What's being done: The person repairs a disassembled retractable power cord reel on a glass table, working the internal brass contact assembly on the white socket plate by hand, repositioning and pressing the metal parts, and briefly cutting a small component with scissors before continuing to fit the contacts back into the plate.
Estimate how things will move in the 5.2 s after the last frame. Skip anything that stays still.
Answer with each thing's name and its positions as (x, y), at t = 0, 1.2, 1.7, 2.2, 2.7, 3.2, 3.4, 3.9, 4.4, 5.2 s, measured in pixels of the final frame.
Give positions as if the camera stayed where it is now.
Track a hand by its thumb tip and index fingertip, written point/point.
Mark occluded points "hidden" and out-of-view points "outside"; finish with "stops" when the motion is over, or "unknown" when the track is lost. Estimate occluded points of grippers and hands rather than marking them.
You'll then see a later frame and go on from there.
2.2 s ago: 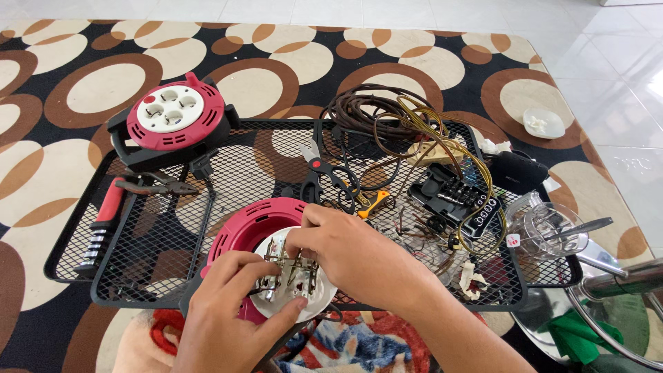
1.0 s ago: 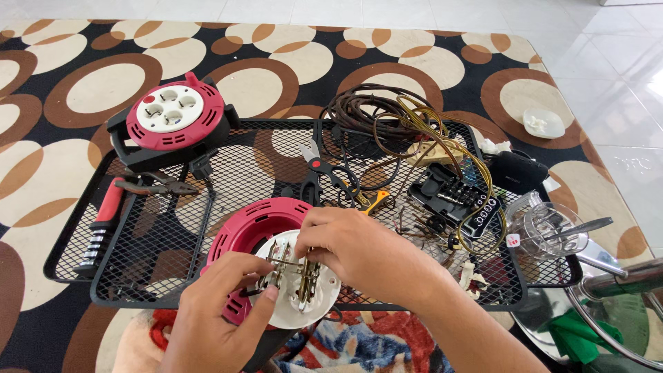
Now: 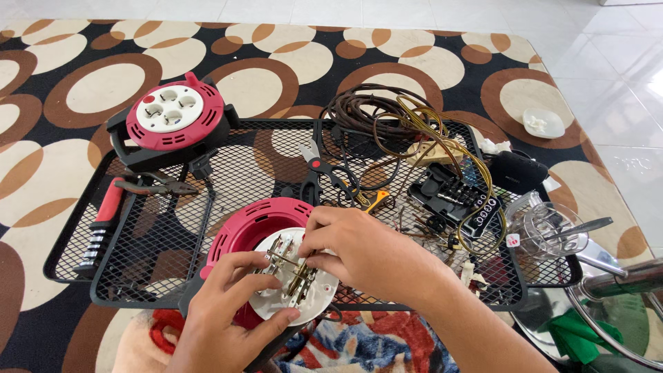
white socket plate with brass contacts: (293, 277) (296, 278) (295, 277) (290, 272) (289, 266) (291, 241) (288, 224) (259, 208) (211, 208) (179, 221)
left hand: (293, 314)/(276, 285) (265, 291)/(264, 282) (265, 296)/(260, 280) (260, 298)/(249, 267) (253, 289)/(246, 269) (253, 288)/(243, 267) (225, 254)/(225, 237) (224, 220)/(233, 199) (173, 226)/(185, 214) (155, 254)/(153, 231)
right hand: (310, 267)/(303, 259) (293, 325)/(300, 290) (297, 317)/(295, 280) (282, 302)/(275, 275) (279, 315)/(300, 209) (299, 296)/(293, 205) (291, 277)/(283, 204) (275, 260)/(249, 183) (263, 248)/(280, 187) (223, 260)/(228, 248)

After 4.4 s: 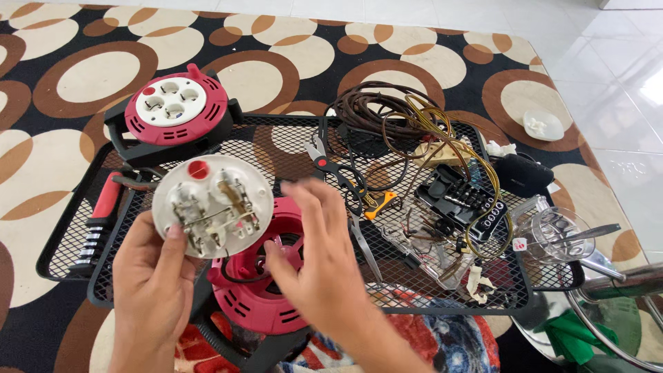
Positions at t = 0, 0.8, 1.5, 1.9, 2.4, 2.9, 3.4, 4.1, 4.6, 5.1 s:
white socket plate with brass contacts: (213, 206) (180, 219) (182, 222) (183, 225) (181, 226) (188, 225) (192, 230) (205, 224) (201, 235) (202, 237)
left hand: (174, 224)/(186, 211) (155, 253)/(152, 229) (156, 257)/(154, 230) (157, 257)/(155, 232) (162, 263)/(152, 234) (169, 259)/(162, 236) (176, 267)/(169, 245) (185, 261)/(185, 233) (163, 230)/(168, 209) (162, 238)/(166, 222)
right hand: (268, 248)/(288, 186) (226, 261)/(231, 248) (225, 270)/(228, 239) (237, 256)/(238, 233) (230, 260)/(235, 232) (212, 255)/(248, 200) (230, 239)/(242, 202) (263, 216)/(249, 201) (252, 224)/(239, 208) (251, 225)/(238, 210)

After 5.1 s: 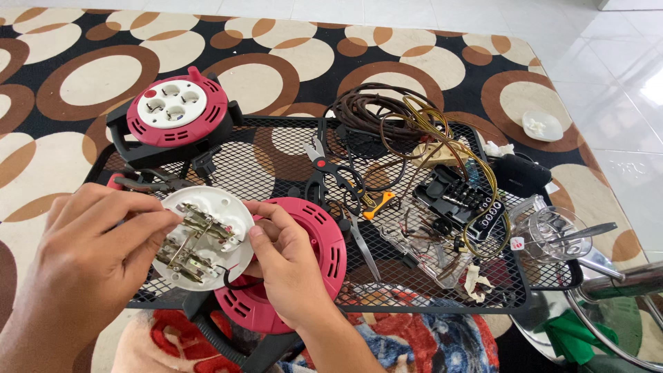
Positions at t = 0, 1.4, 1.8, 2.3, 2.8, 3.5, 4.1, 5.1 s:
white socket plate with brass contacts: (203, 237) (201, 241) (200, 242) (198, 243) (209, 239) (211, 243) (221, 238) (220, 239)
left hand: (164, 238)/(168, 222) (163, 229)/(162, 219) (158, 223)/(160, 211) (137, 212)/(134, 188) (173, 225)/(184, 194) (171, 226)/(184, 201) (189, 227)/(199, 200) (204, 235)/(199, 207)
right hand: (251, 225)/(239, 211) (250, 228)/(238, 212) (250, 228)/(237, 213) (251, 228)/(237, 213) (263, 223)/(249, 208) (273, 242)/(283, 204) (261, 249)/(265, 237) (249, 246)/(256, 231)

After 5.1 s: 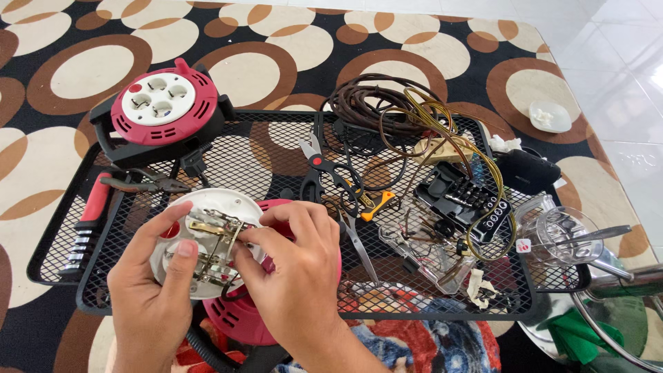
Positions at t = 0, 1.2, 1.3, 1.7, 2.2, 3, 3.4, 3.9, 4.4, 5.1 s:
white socket plate with brass contacts: (209, 243) (207, 240) (207, 240) (208, 240) (211, 244) (216, 250) (215, 250) (220, 251) (221, 252) (228, 249)
left hand: (193, 239)/(188, 210) (201, 242)/(185, 208) (201, 242)/(188, 209) (204, 244)/(195, 215) (201, 237)/(183, 211) (208, 239)/(207, 217) (203, 232)/(206, 221) (202, 233)/(206, 224) (196, 232)/(203, 228) (207, 233)/(214, 227)
right hand: (240, 250)/(246, 236) (243, 243)/(246, 233) (244, 247)/(244, 236) (242, 242)/(245, 230) (243, 243)/(248, 233) (245, 255)/(253, 247) (243, 260)/(253, 248) (249, 251)/(255, 242) (246, 253)/(252, 243) (253, 254)/(259, 246)

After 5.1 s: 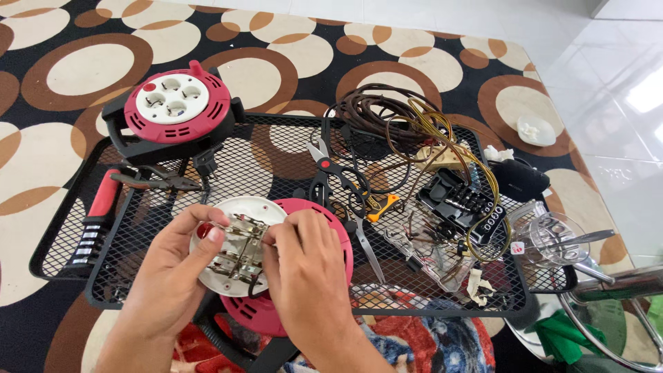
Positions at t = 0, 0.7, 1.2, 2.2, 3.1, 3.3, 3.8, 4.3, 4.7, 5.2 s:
white socket plate with brass contacts: (240, 247) (247, 247) (243, 246) (241, 243) (251, 244) (250, 245) (253, 246) stops
left hand: (218, 231)/(225, 225) (222, 230)/(232, 228) (234, 243)/(232, 226) (220, 230)/(228, 220) (241, 254)/(227, 239) (246, 255)/(242, 238) (250, 253)/(251, 245) (246, 252)/(254, 246) (243, 253)/(258, 249) (243, 254)/(253, 253)
right hand: (265, 251)/(272, 243) (274, 252)/(279, 238) (271, 248)/(276, 237) (267, 245)/(271, 233) (270, 250)/(277, 235) (271, 251)/(278, 237) (280, 251)/(288, 241) (282, 248)/(286, 235) (284, 246)/(288, 239) (289, 252)/(293, 244)

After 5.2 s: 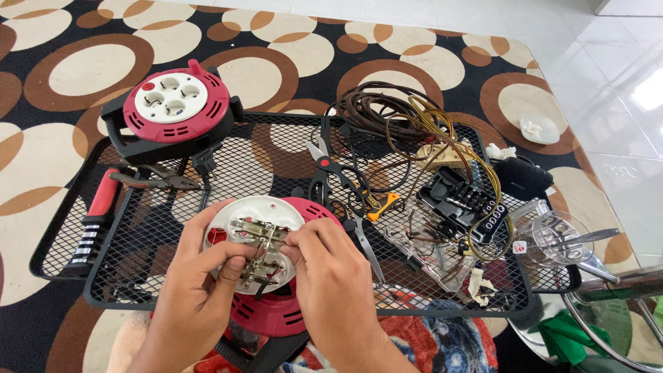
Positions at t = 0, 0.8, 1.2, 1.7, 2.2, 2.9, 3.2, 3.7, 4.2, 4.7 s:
left hand: (242, 254)/(253, 252) (242, 250)/(236, 227) (247, 254)/(239, 225) (245, 248)/(241, 234) (241, 246)/(233, 229) (255, 259)/(249, 248) (261, 257)/(254, 245) (259, 257)/(255, 250) (252, 257)/(252, 247) (243, 248)/(240, 257)
right hand: (288, 251)/(292, 244) (299, 245)/(295, 234) (305, 252)/(297, 234) (307, 259)/(295, 233) (300, 257)/(293, 238) (288, 243)/(297, 236) (282, 244)/(294, 238) (279, 245)/(291, 243) (276, 249)/(288, 244) (273, 253)/(283, 243)

